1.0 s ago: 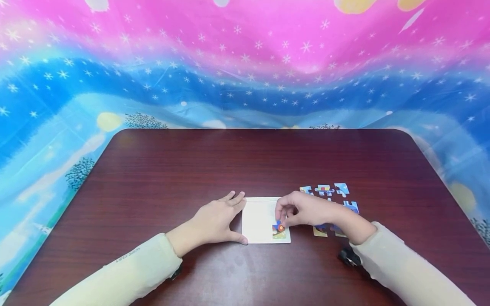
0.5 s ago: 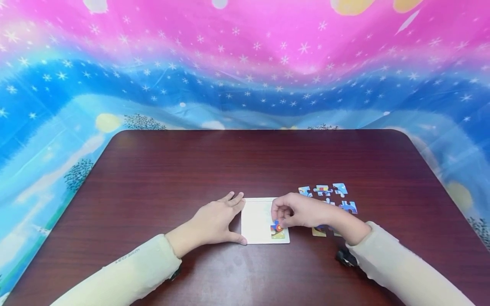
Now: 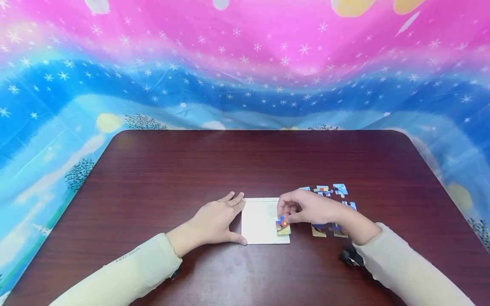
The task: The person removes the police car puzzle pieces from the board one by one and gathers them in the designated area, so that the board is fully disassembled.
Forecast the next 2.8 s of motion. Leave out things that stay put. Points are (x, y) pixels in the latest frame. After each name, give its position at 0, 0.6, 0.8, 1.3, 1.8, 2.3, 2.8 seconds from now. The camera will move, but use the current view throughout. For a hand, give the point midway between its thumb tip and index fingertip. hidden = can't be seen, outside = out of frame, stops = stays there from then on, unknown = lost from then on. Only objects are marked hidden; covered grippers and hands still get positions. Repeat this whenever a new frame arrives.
blue and yellow corner puzzle piece: (283, 226) (306, 217) (316, 214) (340, 212) (356, 219) (358, 228) hidden
right hand: (285, 222) (309, 212) (319, 209) (344, 205) (360, 212) (361, 219) unknown

